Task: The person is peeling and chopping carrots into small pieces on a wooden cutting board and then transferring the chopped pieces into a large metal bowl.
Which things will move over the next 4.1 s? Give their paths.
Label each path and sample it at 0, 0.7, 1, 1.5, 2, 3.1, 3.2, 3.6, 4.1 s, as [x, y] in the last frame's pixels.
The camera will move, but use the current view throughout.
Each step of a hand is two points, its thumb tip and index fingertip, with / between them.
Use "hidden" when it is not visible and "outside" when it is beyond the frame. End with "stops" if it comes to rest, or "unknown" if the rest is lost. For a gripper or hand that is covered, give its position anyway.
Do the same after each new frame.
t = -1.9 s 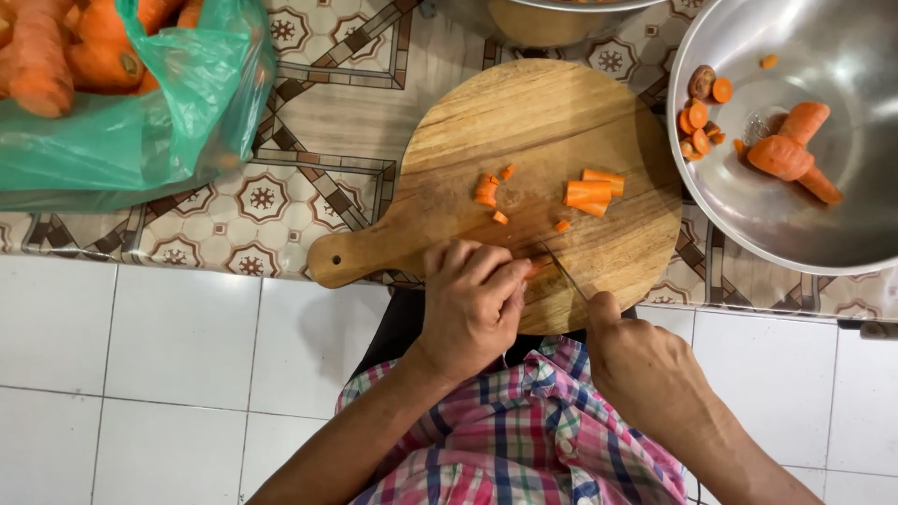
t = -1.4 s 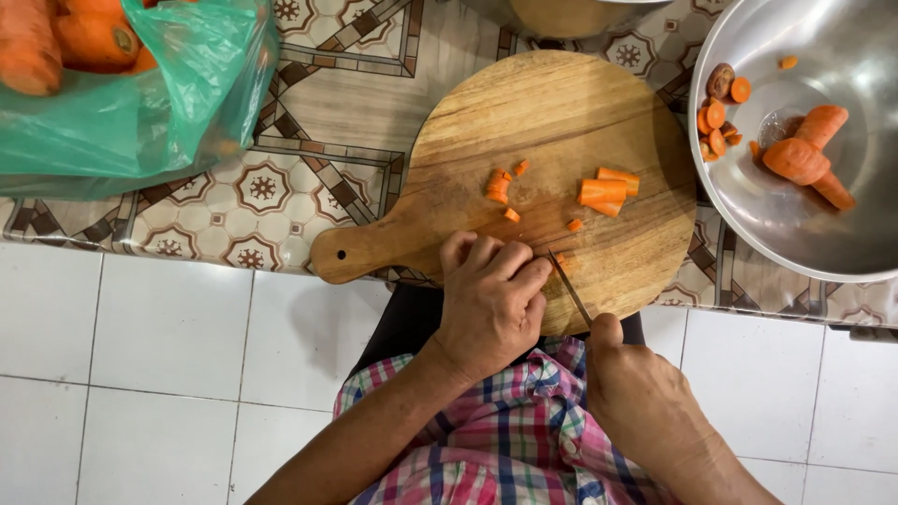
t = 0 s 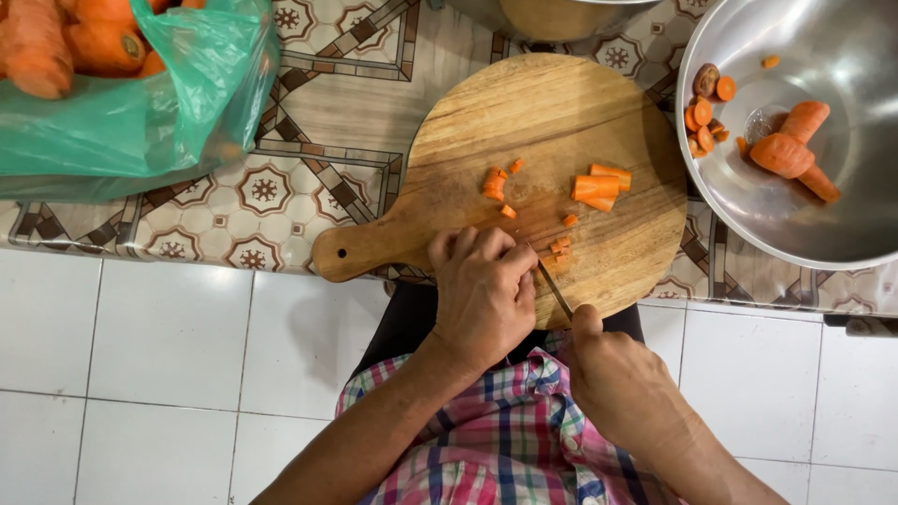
small kitchen knife: [557, 293] [547, 285] [548, 257] [616, 243] [613, 245] [542, 285] [552, 277] [549, 270] [545, 262]
bunch of thin carrot sticks: [557, 248] [490, 155] stops
short peeled carrot piece: [596, 187] [596, 187] [596, 187] [596, 187] [596, 187] hidden hidden [517, 166] [499, 251]
left hand: [526, 274]/[530, 269] [523, 272]/[521, 275] [522, 272]/[517, 281] [592, 271]/[591, 243] [534, 136]/[535, 122] [579, 210]/[594, 204] [582, 204]/[597, 204] [540, 170]/[534, 139] [504, 278]/[494, 242]
right hand: [577, 345]/[582, 351] [579, 345]/[582, 352] [580, 313]/[577, 319] [626, 300]/[648, 309] [623, 301]/[643, 314] [565, 320]/[573, 333] [577, 304]/[568, 325] [539, 293]/[531, 278] [558, 305]/[572, 317]

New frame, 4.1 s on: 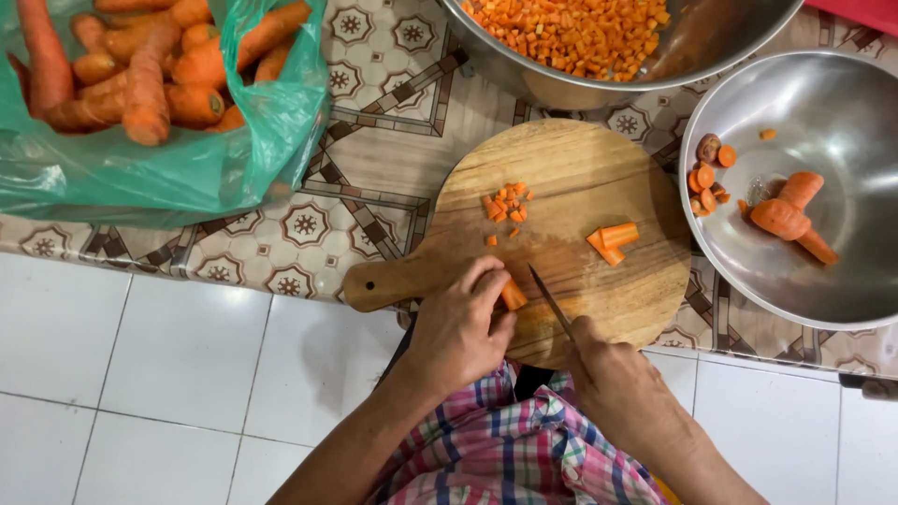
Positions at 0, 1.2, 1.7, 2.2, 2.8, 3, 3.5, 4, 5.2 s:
small kitchen knife: [553, 304] [524, 298] [531, 304] [520, 301] [541, 320] [572, 314] [584, 297] [567, 303] [550, 308]
short peeled carrot piece: [511, 292] [508, 290] [506, 293] [505, 284] [507, 291] [515, 291] [534, 291] stops
left hand: [514, 317]/[507, 283] [504, 300]/[501, 279] [503, 306]/[496, 284] [503, 305]/[498, 285] [500, 302]/[494, 272] [533, 295]/[510, 267] [534, 309]/[520, 275] [527, 298]/[534, 280] [522, 296]/[528, 289]
right hand: [564, 346]/[577, 358] [563, 367]/[554, 359] [538, 348]/[555, 371] [557, 358]/[549, 373] [553, 372]/[571, 386] [581, 364]/[600, 381] [596, 350]/[600, 367] [574, 349]/[585, 370] [567, 357]/[571, 374]

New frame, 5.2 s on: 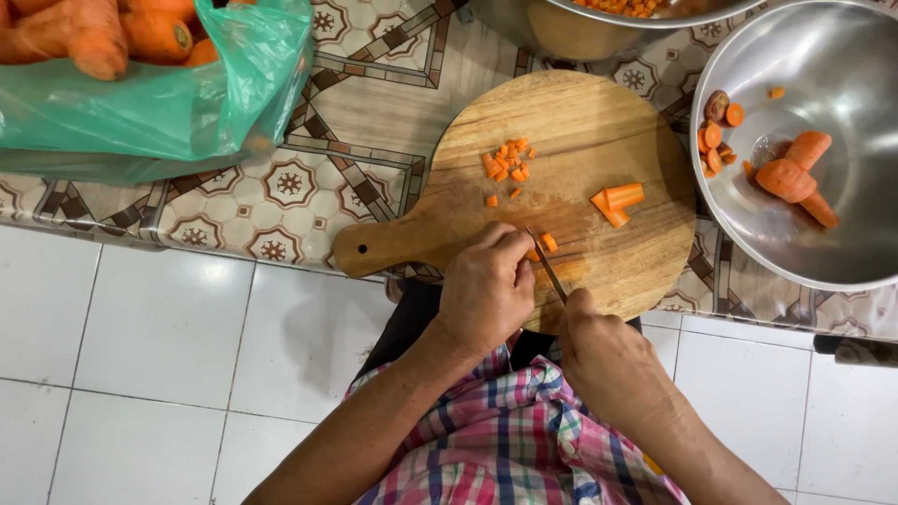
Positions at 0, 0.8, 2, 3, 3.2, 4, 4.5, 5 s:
small kitchen knife: [551, 272] [550, 272] [549, 270] [544, 269] [533, 274] [562, 280] [599, 254] [614, 278]
short peeled carrot piece: [539, 250] [539, 246] [541, 245] [543, 242] [545, 242] [547, 236] [557, 238] hidden
left hand: [523, 260]/[530, 251] [511, 266]/[516, 263] [513, 264]/[519, 260] [506, 264]/[514, 260] [504, 263]/[509, 266] [549, 277]/[568, 239] [566, 233]/[571, 205] [554, 170]/[534, 165]
right hand: [569, 321]/[572, 339] [559, 321]/[567, 331] [576, 325]/[578, 336] [553, 314]/[564, 333] [562, 327]/[565, 343] [595, 303]/[597, 312] [631, 293]/[648, 313] [638, 318]/[660, 335]

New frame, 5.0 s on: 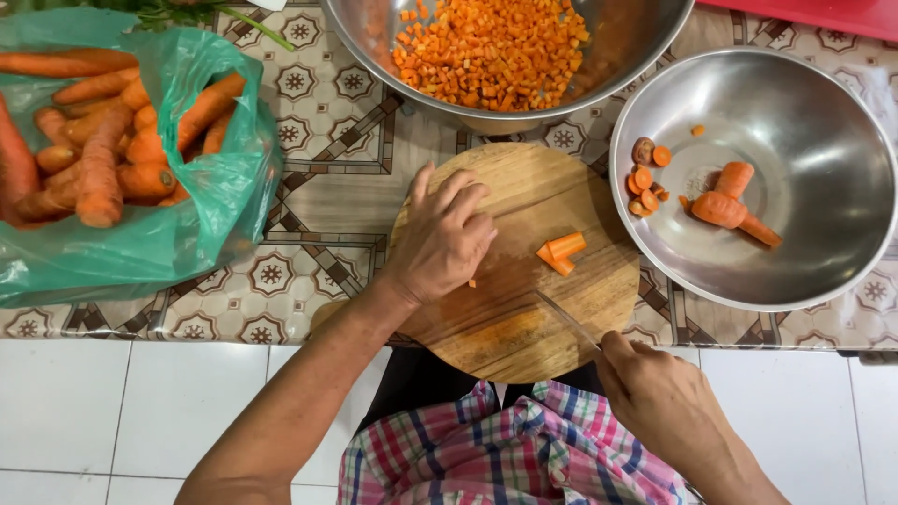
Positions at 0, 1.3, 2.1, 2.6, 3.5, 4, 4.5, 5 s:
small kitchen knife: [571, 323] [510, 310] [504, 323] [493, 314] [494, 320] [511, 340] [537, 318] [534, 310]
short peeled carrot piece: [567, 245] [463, 304] [474, 308] [471, 313] [475, 311] [472, 313] [502, 309] [501, 309]
left hand: [496, 233]/[477, 232] [472, 328]/[455, 289] [475, 326]/[464, 304] [471, 322]/[465, 303] [471, 325]/[465, 307] [472, 331]/[461, 295] [494, 331]/[495, 295] [496, 326]/[497, 300]
right hand: [598, 359]/[621, 373] [542, 351]/[547, 370] [550, 380]/[541, 375] [537, 366]/[527, 375] [531, 370]/[522, 378] [527, 391]/[544, 408] [558, 366]/[566, 377] [549, 366]/[561, 373]

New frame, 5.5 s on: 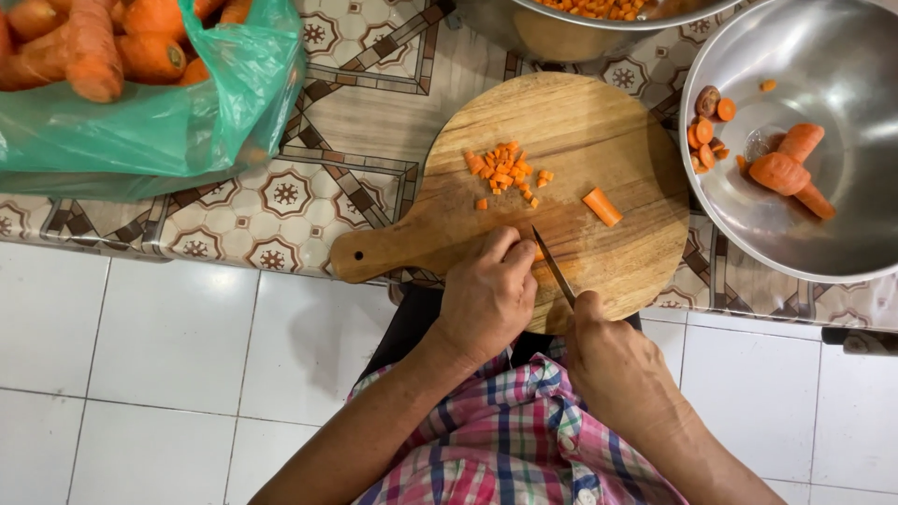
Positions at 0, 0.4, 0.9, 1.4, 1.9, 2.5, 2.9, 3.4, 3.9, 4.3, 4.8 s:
small kitchen knife: [554, 268] [545, 256] [548, 270] [547, 270] [544, 271] [541, 268] [537, 266] [537, 267] [532, 265] [533, 272] [543, 277]
left hand: [518, 264]/[525, 259] [521, 268]/[525, 261] [515, 264]/[518, 264] [511, 265]/[519, 260] [510, 262]/[518, 256] [512, 265]/[517, 258] [512, 263]/[517, 260] [508, 267]/[513, 264] stops
right hand: [562, 315]/[580, 336] [579, 316]/[567, 329] [569, 322]/[572, 339] [572, 323]/[574, 343] [580, 329]/[567, 343] [559, 322]/[565, 342] [566, 323]/[565, 341] [564, 328]/[566, 341] [575, 330]/[559, 339] [569, 333]/[564, 343] [585, 323]/[575, 332]

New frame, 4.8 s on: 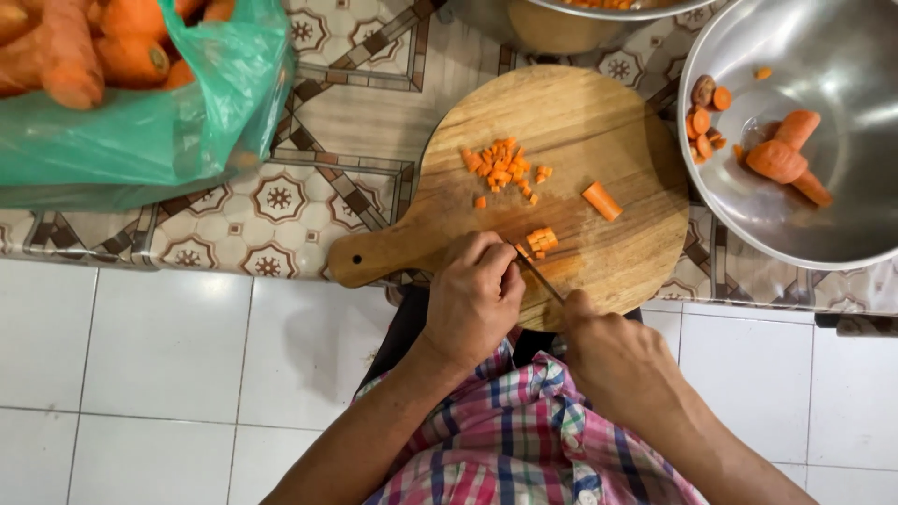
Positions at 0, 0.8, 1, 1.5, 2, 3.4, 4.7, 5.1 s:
small kitchen knife: [542, 278] [555, 291] hidden hidden hidden [534, 265] [527, 267] [570, 291]
short peeled carrot piece: [537, 243] [539, 235] hidden hidden hidden [539, 190] stops
short peeled carrot piece: [602, 201] [602, 201] [602, 201] hidden hidden [510, 249] [514, 246] [522, 260]
left hand: [508, 262]/[508, 265] [554, 200]/[547, 205] [606, 215]/[602, 208] [582, 224]/[602, 224] [616, 187]/[614, 191] [507, 266]/[502, 249] [512, 265]/[502, 241] [503, 267]/[529, 230]
right hand: [586, 323]/[576, 331] [597, 336]/[587, 321] [600, 323]/[579, 332] [583, 305]/[561, 304] [579, 294]/[567, 306] [571, 322]/[573, 330] [584, 324]/[562, 338] [589, 344]/[605, 355]

